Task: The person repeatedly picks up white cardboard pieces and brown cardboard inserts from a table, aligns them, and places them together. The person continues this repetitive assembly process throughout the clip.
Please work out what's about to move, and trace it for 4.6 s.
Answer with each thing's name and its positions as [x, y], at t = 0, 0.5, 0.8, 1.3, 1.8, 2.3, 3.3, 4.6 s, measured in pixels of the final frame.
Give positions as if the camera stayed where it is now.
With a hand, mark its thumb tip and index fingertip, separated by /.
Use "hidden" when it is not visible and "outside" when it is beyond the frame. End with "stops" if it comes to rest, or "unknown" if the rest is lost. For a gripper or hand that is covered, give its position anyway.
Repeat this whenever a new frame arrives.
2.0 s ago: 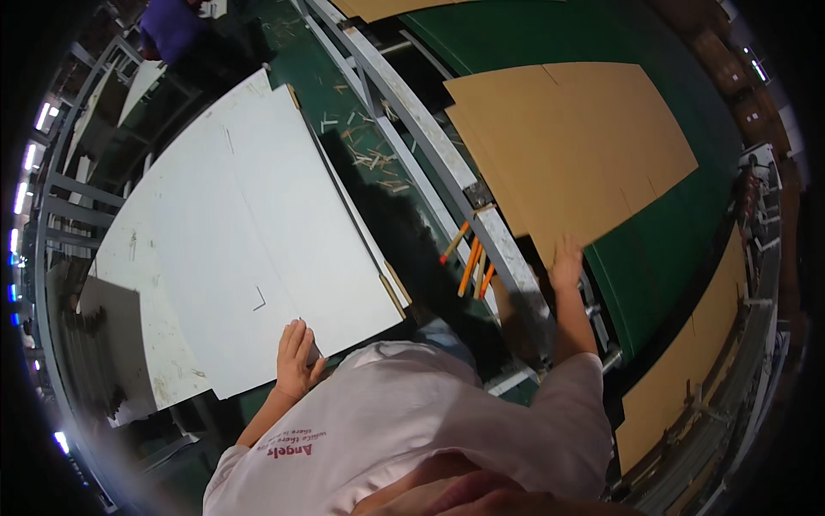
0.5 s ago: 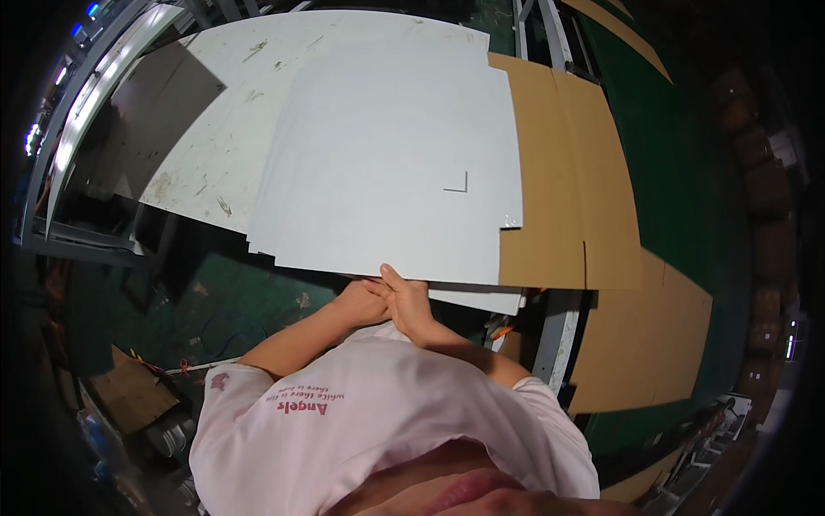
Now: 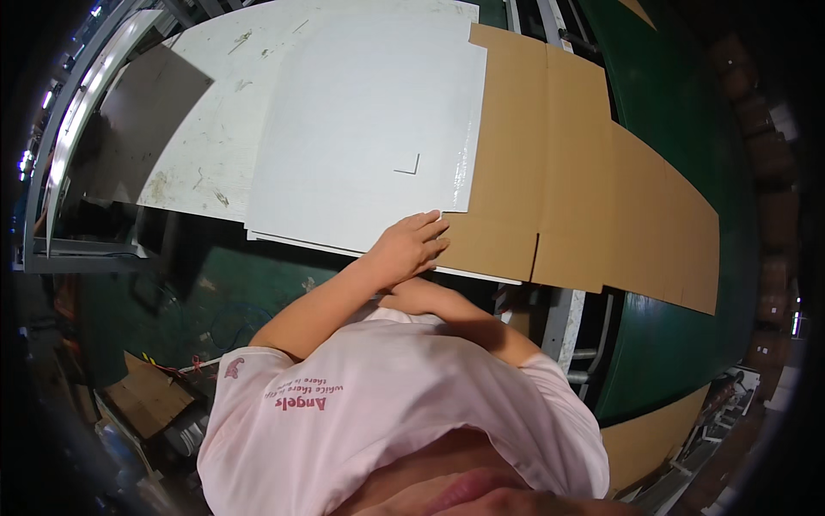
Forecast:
white and brown cardboard box blank: [419, 142] [423, 140] [409, 140] [409, 152] [413, 163] [412, 158] [417, 135] [437, 105]
white and brown cardboard box blank: hidden hidden hidden [661, 416] [661, 416] [661, 416] [661, 416] [631, 117]
left hand: [431, 263]/[446, 242] [427, 265]/[440, 242] [432, 266]/[438, 245] [433, 269]/[434, 247] [434, 271]/[423, 251] [443, 267]/[442, 234] [453, 199]/[465, 135] [402, 278]/[426, 229]
right hand: [374, 294]/[370, 284] [604, 194]/[609, 174] [457, 188]/[477, 158] [442, 239]/[456, 196] [452, 269]/[444, 259] [451, 273]/[447, 241] [544, 158]/[547, 159] [618, 172]/[614, 179]

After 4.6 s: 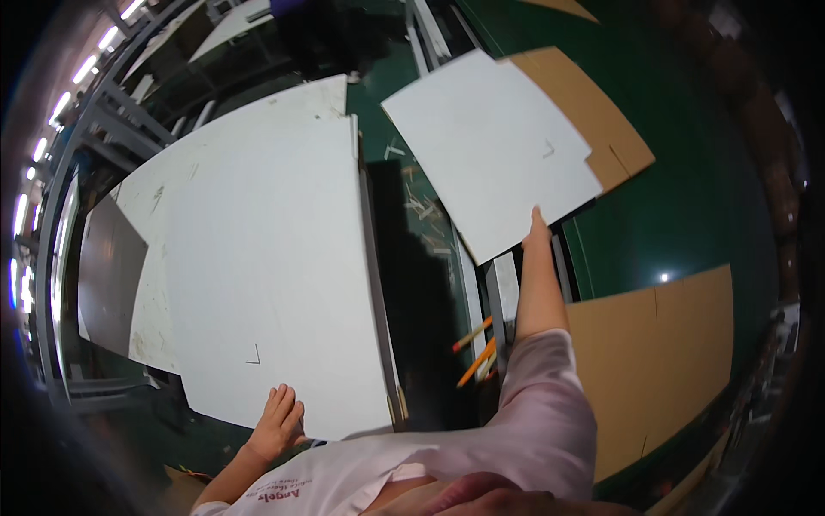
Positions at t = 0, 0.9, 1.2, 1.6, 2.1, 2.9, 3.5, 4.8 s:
white and brown cardboard box blank: [509, 144] [228, 399] [225, 385] [206, 418] [202, 420] [212, 393] [223, 336] [280, 325]
left hand: [304, 441]/[300, 403] [326, 421]/[329, 409] [290, 465]/[294, 459] [322, 437]/[323, 428] [327, 437]/[321, 438] [280, 413]/[262, 367] [287, 414]/[276, 370] [298, 409]/[295, 396]
right hand: [544, 203]/[545, 209] [266, 434]/[265, 433] [254, 422]/[256, 428] [343, 463]/[335, 450] [462, 342]/[475, 308] [341, 300]/[384, 261] [356, 282]/[389, 270] outside

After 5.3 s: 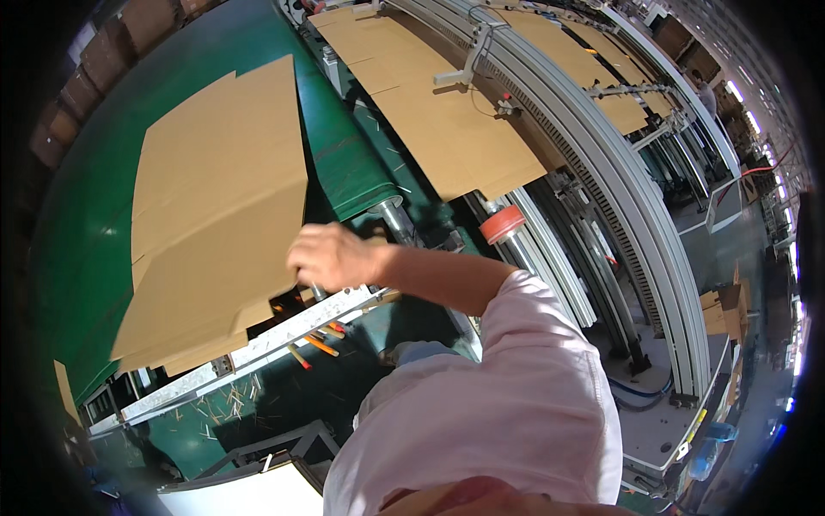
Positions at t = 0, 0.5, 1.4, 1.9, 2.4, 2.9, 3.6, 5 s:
white and brown cardboard box blank: [219, 200] [229, 297] [274, 513] outside [292, 514] outside outside outside
white and brown cardboard box blank: hidden hidden [408, 334] [408, 334] [408, 334] [408, 334] [408, 334] [128, 450]
left hand: [322, 500]/[303, 504] outside [378, 478]/[365, 479] outside [351, 505]/[338, 511] [348, 505]/[335, 512] [353, 507]/outside [371, 506]/[345, 515]
right hand: [302, 273]/[298, 265] [277, 281]/[287, 272] outside outside [189, 409]/[164, 397] outside [246, 462]/[231, 465] [136, 390]/[133, 389]

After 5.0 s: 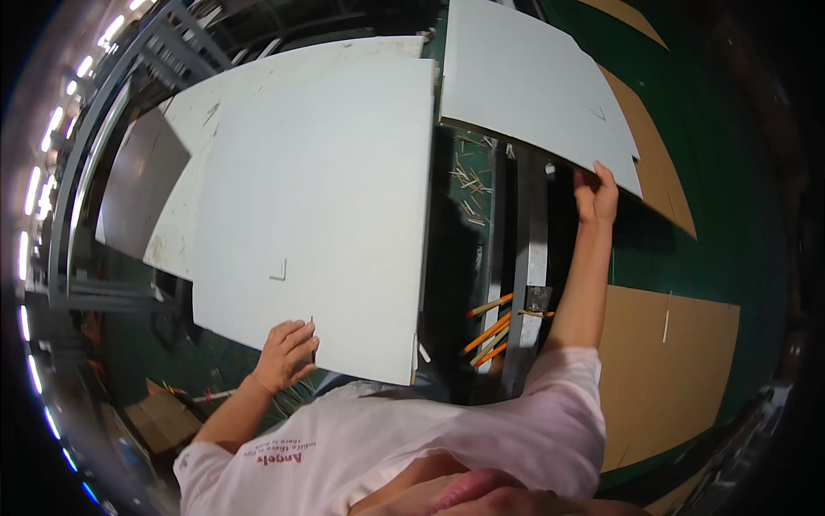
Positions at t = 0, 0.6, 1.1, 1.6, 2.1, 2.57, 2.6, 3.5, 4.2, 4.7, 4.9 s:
white and brown cardboard box blank: [554, 103] [244, 257] [247, 253] [284, 246] [281, 237] [299, 243] [301, 242] [324, 202] stops
white and brown cardboard box blank: hidden hidden hidden hidden outside outside outside [630, 361] [598, 282] [569, 159] [354, 230]
left hand: [313, 368]/[316, 341] [325, 360]/[323, 350] [318, 364]/[321, 348] [330, 359]/[328, 337] [332, 362]/[326, 332] [331, 363]/[315, 347] [331, 362]/[315, 348] [314, 356]/[319, 329] [322, 360]/[319, 324] [326, 362]/[324, 326] [330, 360]/[330, 326]
right hand: [594, 164]/[594, 155] [302, 340]/[308, 321] [288, 357]/[289, 347] [558, 281]/[569, 264] [348, 291]/[353, 263] [339, 325]/[342, 291] [341, 326]/[343, 292] [566, 427]/[591, 419] [614, 384]/[612, 382] [612, 271]/[614, 257] [408, 319]/[426, 295]

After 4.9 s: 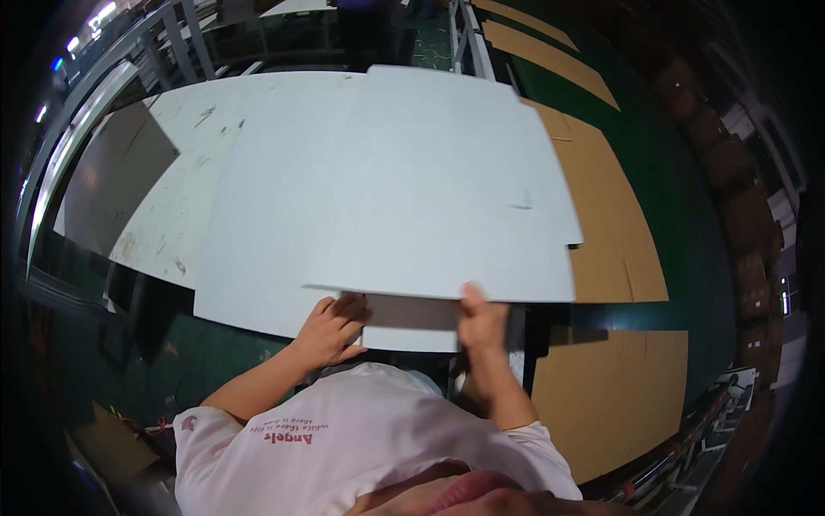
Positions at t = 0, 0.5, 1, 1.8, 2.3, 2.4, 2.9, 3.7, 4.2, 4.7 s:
white and brown cardboard box blank: [483, 193] [346, 234] [358, 240] [332, 235] [338, 253] [341, 249] [357, 231] [327, 165] [333, 168] [345, 204]
left hand: [365, 350]/[367, 315] [292, 365]/[294, 359] [380, 364]/[384, 346] [380, 354]/[383, 326] [381, 349]/[378, 324] [373, 339]/[367, 319] [359, 322]/[351, 294] [366, 303]/[361, 245] [370, 297]/[362, 245] [370, 320]/[382, 290]
right hand: [467, 287]/[475, 270] [302, 336]/[299, 338] [400, 387]/[390, 370] [395, 275]/[402, 243] [389, 355]/[376, 308] [385, 346]/[371, 316] [371, 330]/[368, 329] [386, 149]/[394, 146] [393, 148]/[402, 136] [441, 218]/[477, 201]

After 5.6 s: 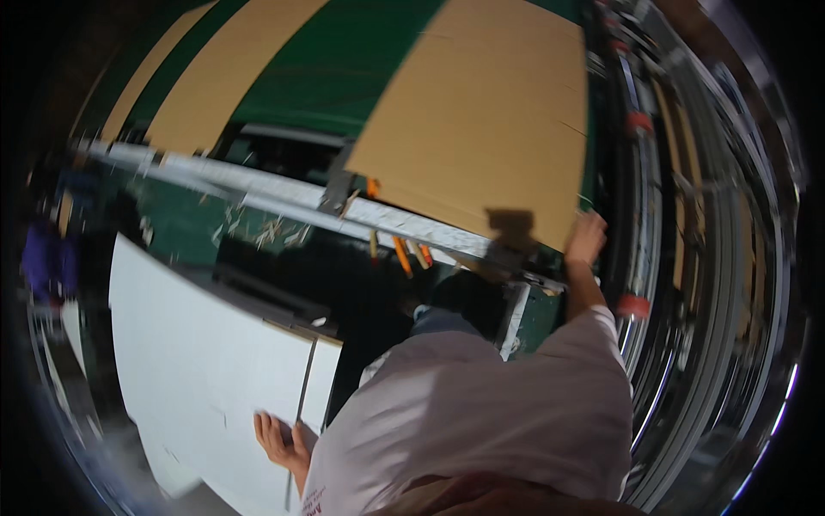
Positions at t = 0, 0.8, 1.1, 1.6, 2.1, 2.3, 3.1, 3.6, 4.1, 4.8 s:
white and brown cardboard box blank: [483, 123] [436, 155] [310, 171] [188, 471] [212, 465] [216, 471] [213, 464] [221, 445] [196, 423] [207, 381]
left hand: [294, 423]/[273, 417] [289, 423]/[268, 416] [299, 421]/[278, 414] [320, 414]/[307, 406] [322, 438]/[299, 427] [330, 422]/[308, 416] [331, 415]/[305, 412] [331, 415]/[311, 408] [323, 400]/[317, 400] [313, 415]/[295, 411]
right hand: [581, 224]/[585, 213] [469, 192]/[469, 188] [406, 184]/[402, 161] [288, 416]/[276, 397] [337, 450]/[323, 442] [353, 422]/[341, 423] [257, 379]/[235, 372] [202, 281]/[200, 243] [175, 254]/[193, 240] [353, 187]/[350, 173]

